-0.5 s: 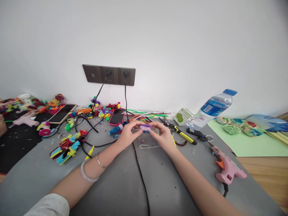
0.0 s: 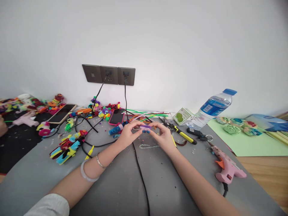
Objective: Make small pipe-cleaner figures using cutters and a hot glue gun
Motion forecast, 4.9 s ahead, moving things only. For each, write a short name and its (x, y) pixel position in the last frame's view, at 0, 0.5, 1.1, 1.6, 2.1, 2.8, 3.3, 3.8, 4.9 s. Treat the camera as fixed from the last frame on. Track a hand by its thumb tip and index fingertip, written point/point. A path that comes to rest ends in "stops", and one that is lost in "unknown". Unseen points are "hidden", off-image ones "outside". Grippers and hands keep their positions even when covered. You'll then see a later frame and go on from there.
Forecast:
right hand: (147, 129)/(148, 127) (148, 130)/(146, 124) (148, 130)/(147, 129) (147, 130)/(149, 121) (150, 128)/(149, 124) (155, 124)/(157, 126) (153, 126)/(154, 124) (148, 129)/(147, 123) (148, 130)/(148, 128)

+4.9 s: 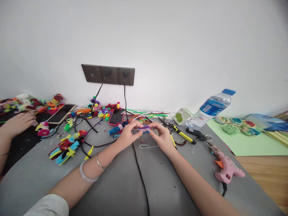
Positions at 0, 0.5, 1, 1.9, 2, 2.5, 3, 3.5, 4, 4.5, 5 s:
purple pipe-cleaner figure: (144, 128) (144, 128) (145, 129) (146, 127) (145, 127) (145, 128) (143, 126) (142, 127) (142, 125) (141, 123) (138, 119)
yellow and black cutters: (171, 128) (171, 128) (171, 128) (171, 128) (171, 128) (171, 128) (171, 128) (171, 128) (172, 131) (179, 127) (155, 123)
left hand: (144, 131)/(143, 129) (144, 131)/(143, 129) (144, 131)/(144, 129) (142, 131)/(144, 123) (142, 131)/(144, 123) (145, 133)/(146, 125) (144, 131)/(144, 123) (143, 130)/(142, 125) (142, 130)/(143, 123) (142, 127)/(143, 121) (138, 123)/(139, 117)
right hand: (148, 130)/(147, 128) (147, 130)/(147, 128) (148, 130)/(147, 128) (150, 129)/(148, 122) (149, 130)/(148, 122) (147, 131)/(146, 125) (158, 124)/(154, 122) (175, 117)/(171, 119) (165, 135)/(177, 132) (176, 133)/(179, 127) (155, 129)/(154, 123)

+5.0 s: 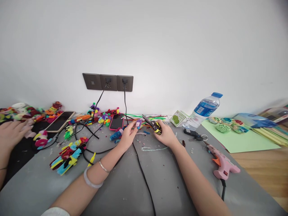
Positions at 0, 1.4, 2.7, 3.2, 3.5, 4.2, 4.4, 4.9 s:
purple pipe-cleaner figure: (139, 124) (139, 124) (139, 129) (143, 132) (144, 141) (141, 138) stops
left hand: (139, 127)/(140, 121) (139, 127)/(139, 120) (141, 130)/(143, 125) (144, 134)/(143, 125) (151, 147)/(146, 141) (147, 139)/(149, 135) (140, 130)/(139, 127) (140, 130)/(141, 128)
right hand: (156, 132)/(154, 126) (156, 131)/(155, 124) (155, 128)/(156, 120) stops

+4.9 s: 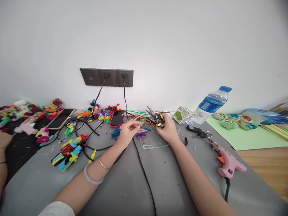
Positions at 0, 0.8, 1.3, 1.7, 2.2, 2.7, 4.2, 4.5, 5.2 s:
purple pipe-cleaner figure: (141, 135) (141, 135) (141, 135) (141, 135) (141, 135) (141, 135) (141, 135) (141, 135) (144, 129)
yellow and black cutters: (159, 121) (170, 116) (167, 121) (166, 123) stops
left hand: (140, 127)/(142, 124) (143, 128)/(142, 123) (143, 127)/(143, 124) (142, 127)/(142, 126) (144, 129)/(143, 125) (142, 125)/(143, 121) (144, 126)/(142, 120) (142, 124)/(141, 118) (139, 121)/(139, 119)
right hand: (157, 125)/(158, 117) (166, 121)/(171, 111) (163, 125)/(170, 118) (161, 124)/(166, 120) (159, 122)/(155, 119) (148, 129)/(146, 125) (151, 125)/(147, 123) (143, 135)/(141, 130) (146, 133)/(145, 129)

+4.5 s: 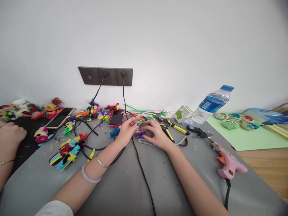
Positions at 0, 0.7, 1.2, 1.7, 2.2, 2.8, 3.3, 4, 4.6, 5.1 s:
purple pipe-cleaner figure: (141, 134) (143, 129) (147, 125) (146, 127) (147, 130) (147, 130) (146, 128) (145, 128) (142, 125) (142, 122)
left hand: (141, 124)/(140, 118) (138, 121)/(139, 119) (139, 123)/(143, 121) (144, 131)/(145, 125) (146, 132)/(145, 129) (145, 133)/(145, 130) (144, 130)/(145, 126) (143, 131)/(145, 125) (141, 127)/(142, 121) (140, 124)/(141, 118)
right hand: (143, 135)/(140, 130) (145, 133)/(144, 128) (149, 128)/(149, 123) (147, 130)/(147, 126) (147, 132)/(148, 128) (147, 133)/(148, 130) (148, 130)/(148, 127) (147, 130)/(145, 125) (151, 126)/(146, 120) (150, 128)/(145, 120)

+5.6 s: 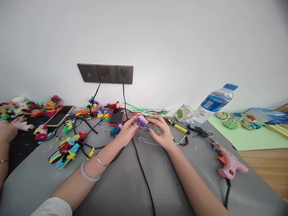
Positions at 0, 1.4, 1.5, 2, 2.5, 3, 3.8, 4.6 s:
purple pipe-cleaner figure: (143, 121) (144, 128) (143, 128) (142, 127) (132, 117) (133, 118) (146, 127) (147, 129)
left hand: (140, 122)/(143, 117) (145, 132)/(144, 126) (145, 132)/(144, 127) (143, 129)/(142, 125) (134, 119)/(131, 115) (136, 120)/(133, 116) (145, 127)/(146, 121) (146, 128)/(148, 124)
right hand: (149, 128)/(145, 120) (146, 130)/(145, 128) (146, 130)/(145, 129) (145, 130)/(145, 126) (176, 114)/(173, 113) (161, 126)/(162, 129) (151, 125)/(149, 125) (153, 125)/(152, 125)

